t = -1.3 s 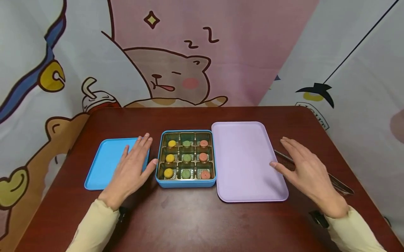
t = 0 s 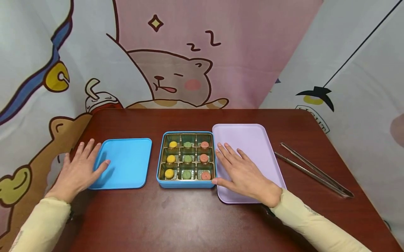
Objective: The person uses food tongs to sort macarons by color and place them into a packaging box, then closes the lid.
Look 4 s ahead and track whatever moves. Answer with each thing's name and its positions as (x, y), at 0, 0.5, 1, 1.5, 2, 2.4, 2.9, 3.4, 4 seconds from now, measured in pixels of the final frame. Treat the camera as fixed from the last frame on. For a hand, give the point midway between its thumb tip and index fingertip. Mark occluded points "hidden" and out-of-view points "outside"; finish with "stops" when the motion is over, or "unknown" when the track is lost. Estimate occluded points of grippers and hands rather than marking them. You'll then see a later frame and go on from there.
blue square box lid: (121, 163) (121, 163) (117, 162) (115, 154) (121, 132) (148, 126) (177, 119) (186, 116) (193, 115)
left hand: (107, 153) (97, 160) (94, 155) (89, 139) (88, 121) (115, 115) (146, 110) (156, 110) (160, 114)

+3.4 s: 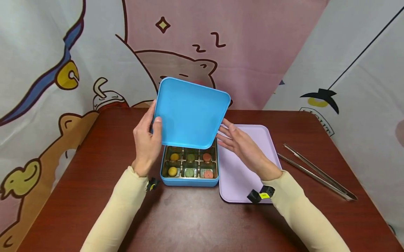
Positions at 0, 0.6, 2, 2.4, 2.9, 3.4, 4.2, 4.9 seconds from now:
blue square box lid: (190, 114) (196, 113) (196, 137) (196, 146) (193, 152) (192, 154) stops
left hand: (161, 109) (166, 112) (168, 135) (171, 147) (171, 158) (172, 160) (172, 162) (180, 151)
right hand: (229, 121) (233, 119) (228, 141) (227, 154) (223, 162) (221, 164) (220, 167) (214, 163)

